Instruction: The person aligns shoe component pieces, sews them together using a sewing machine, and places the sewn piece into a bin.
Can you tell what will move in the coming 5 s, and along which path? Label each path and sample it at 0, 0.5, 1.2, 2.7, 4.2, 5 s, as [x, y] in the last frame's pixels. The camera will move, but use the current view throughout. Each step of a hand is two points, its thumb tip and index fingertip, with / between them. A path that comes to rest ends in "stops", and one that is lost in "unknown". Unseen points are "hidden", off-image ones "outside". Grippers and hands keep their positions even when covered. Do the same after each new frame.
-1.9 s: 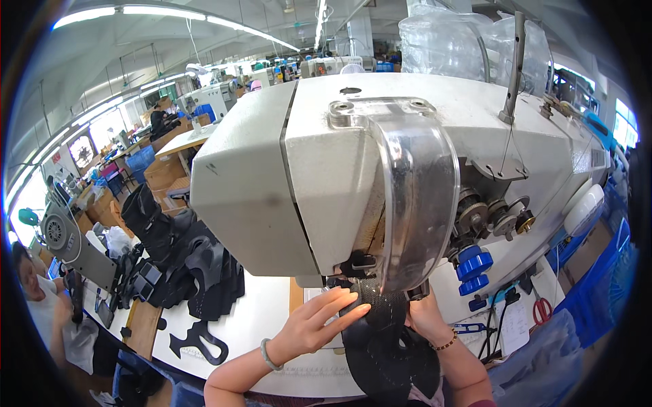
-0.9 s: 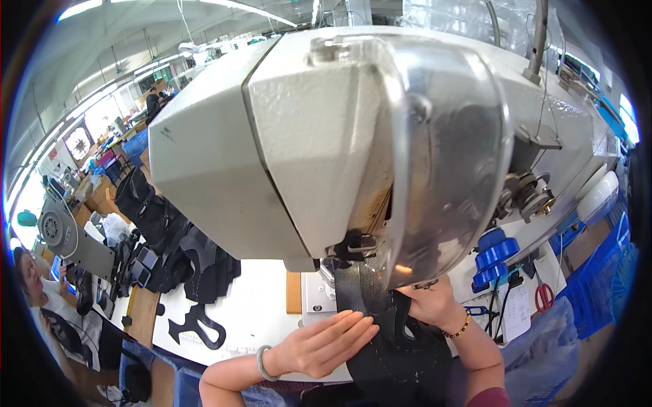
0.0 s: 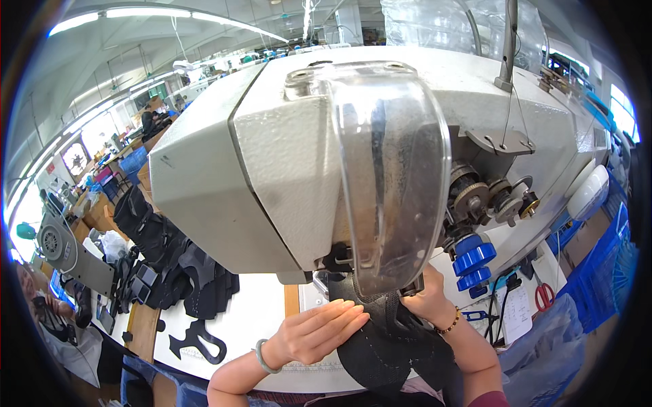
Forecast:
black mesh shoe upper: [389, 341] [384, 327] [380, 322] [360, 316] [353, 305] [361, 297]
left hand: [347, 326]/[360, 313] [336, 309]/[356, 298] [345, 324]/[354, 303] [328, 295]/[332, 279] [343, 333]/[339, 305] [329, 314]/[343, 287]
right hand: [394, 285]/[392, 274] [391, 281]/[393, 274] [399, 280]/[400, 276] [393, 302]/[380, 297] [384, 318]/[367, 291] [399, 297]/[374, 281]

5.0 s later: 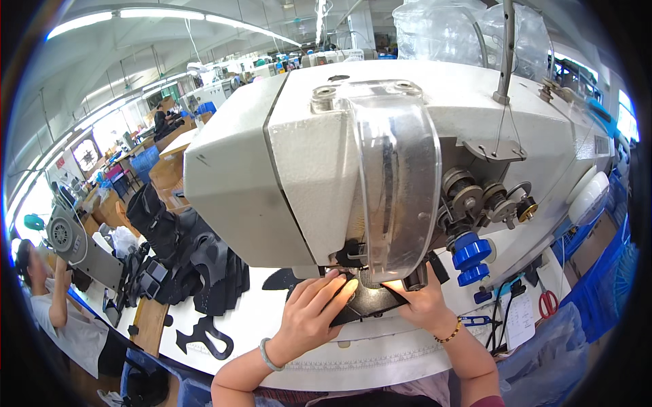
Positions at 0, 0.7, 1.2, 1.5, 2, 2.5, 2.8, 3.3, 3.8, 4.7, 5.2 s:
black mesh shoe upper: [369, 297] [332, 288] [322, 286] [309, 285] [381, 297] [403, 308] [400, 311] [388, 319] [375, 331] [367, 324] [372, 321]
left hand: [338, 312]/[352, 286] [355, 310]/[367, 296] [355, 306]/[360, 296] [356, 299]/[358, 295] [365, 306]/[369, 290] [356, 300]/[366, 290] [357, 299]/[362, 294] [349, 302]/[361, 289] [342, 300]/[357, 291] stops
right hand: [405, 299]/[382, 282] [411, 294]/[400, 277] [408, 292]/[396, 281] [406, 292]/[395, 280] [406, 302]/[386, 284] [416, 279]/[411, 275] [399, 290]/[394, 279] [389, 297]/[386, 282] [378, 306]/[374, 298] [372, 317]/[373, 325] [404, 291]/[394, 300]

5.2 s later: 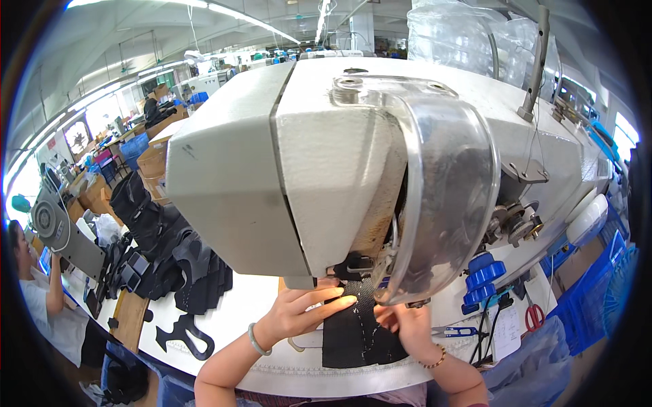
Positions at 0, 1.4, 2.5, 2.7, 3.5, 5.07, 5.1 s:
black mesh shoe upper: [359, 331] [349, 321] [319, 301] [321, 312] [328, 319] [416, 304] [415, 302]
black cut-out shoe overlay: [183, 335] [185, 345] [345, 398] [342, 395] [347, 394] [396, 338] [396, 338]
left hand: [329, 308]/[350, 301] [195, 321]/[186, 318] [339, 335]/[341, 346] [343, 341]/[331, 343] [386, 318]/[378, 302] [335, 320]/[323, 313] [335, 320]/[323, 313]
right hand: [393, 300]/[382, 309] [373, 306]/[389, 302] [383, 280]/[362, 299] [368, 303]/[370, 311] [429, 309]/[427, 308] [393, 344]/[403, 340] [392, 345]/[403, 339]

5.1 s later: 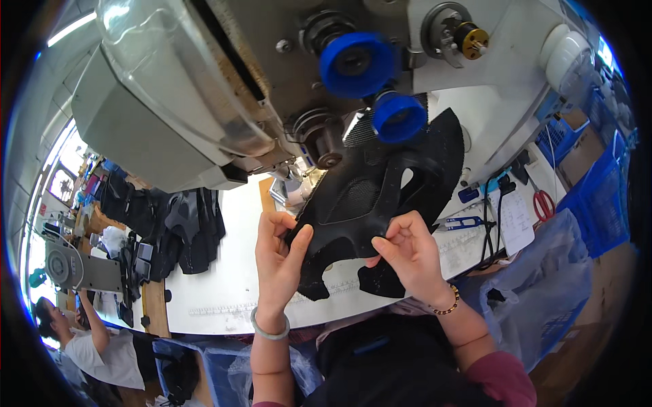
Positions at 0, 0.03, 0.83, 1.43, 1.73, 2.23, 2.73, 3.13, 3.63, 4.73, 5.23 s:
black mesh shoe upper: [392, 193] [391, 191] [400, 171] [362, 209] [357, 207] [356, 208] [348, 223] [349, 234] [349, 214] [358, 211] [352, 231]
black cut-out shoe overlay: [357, 230] [356, 229] [352, 234] [336, 236] [335, 235] [336, 231] [336, 223] [339, 225] [340, 215] [340, 244] [348, 258]
left hand: [309, 228]/[295, 224] [309, 229]/[294, 225] [305, 231]/[289, 227] [306, 220]/[278, 201] [311, 222]/[287, 194] [305, 219]/[291, 200] [308, 208]/[301, 197] [312, 211]/[303, 202] [314, 214]/[304, 198] [319, 237]/[324, 209] [299, 234]/[315, 206]
right hand: [378, 244]/[389, 238] [377, 245]/[390, 237] [371, 250]/[390, 243] [361, 241]/[354, 228] [362, 239]/[357, 226] [360, 240]/[355, 226] [364, 215]/[360, 210] [362, 213]/[360, 199] [357, 198]/[364, 193] [342, 212]/[350, 205] [386, 210]/[385, 186]

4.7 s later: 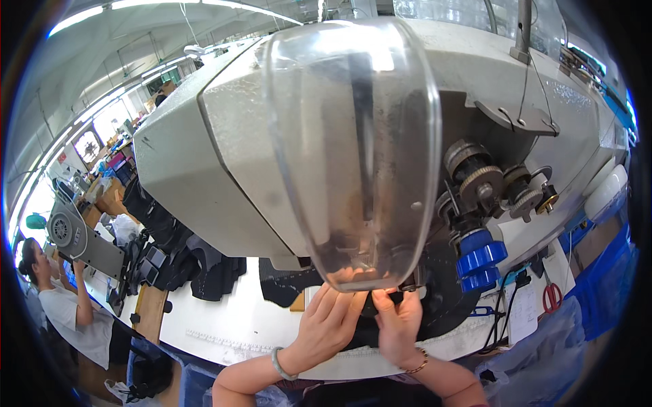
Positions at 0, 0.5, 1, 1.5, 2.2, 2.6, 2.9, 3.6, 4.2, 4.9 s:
black mesh shoe upper: [392, 295] [384, 313] [381, 305] [384, 315] [381, 305] [384, 300] [380, 302] [379, 293] [367, 315] [354, 317]
black cut-out shoe overlay: [369, 321] [374, 336] [388, 338] [381, 328] [387, 343] [387, 348] [380, 350] [375, 336] [357, 325] [337, 306]
left hand: [350, 310]/[362, 288] [331, 302]/[354, 283] [362, 324]/[362, 313] [400, 331]/[392, 336] [372, 330]/[353, 329] [334, 300]/[329, 320] [332, 297]/[331, 317] [328, 275]/[328, 297] [327, 262]/[321, 267] [335, 317]/[349, 286]
right hand: [377, 292]/[385, 287] [419, 301]/[425, 282] [412, 312]/[408, 296] [411, 313]/[409, 302] [406, 317]/[401, 303] [408, 319]/[404, 303] [406, 325]/[401, 295] [402, 308]/[397, 292] [391, 302]/[388, 280] [355, 302]/[353, 293]

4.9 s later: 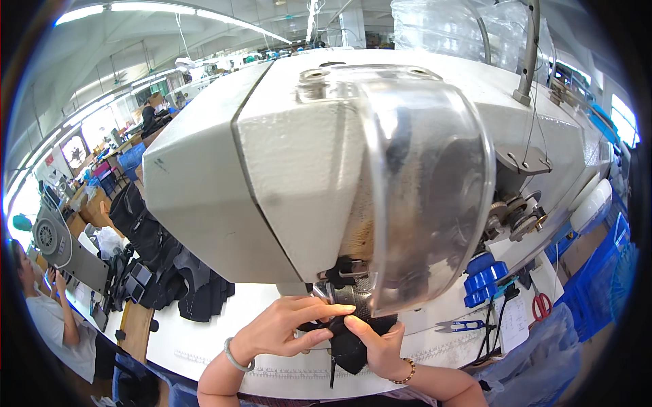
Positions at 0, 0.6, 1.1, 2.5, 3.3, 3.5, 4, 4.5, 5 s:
black mesh shoe upper: [351, 336] [341, 332] [334, 332] [353, 330] [351, 322] [351, 319] [354, 316] [351, 318] [352, 323]
black cut-out shoe overlay: [334, 326] [330, 322] [326, 322] [349, 340] [326, 329] [323, 330] [329, 334] [339, 335] [320, 336]
left hand: [333, 336]/[346, 306] [321, 318]/[341, 302] [326, 317]/[332, 297] [333, 308]/[342, 294] [318, 311]/[332, 298] [315, 312]/[330, 297] [315, 318]/[334, 300] [328, 314]/[342, 298] [312, 315]/[326, 299]
right hand: [350, 321]/[348, 313] [348, 312]/[344, 307] [348, 299]/[347, 305] [367, 310]/[364, 319] [344, 339]/[340, 334] [339, 323]/[331, 339] [345, 320]/[336, 341] [355, 316]/[349, 330] [339, 326]/[337, 338]

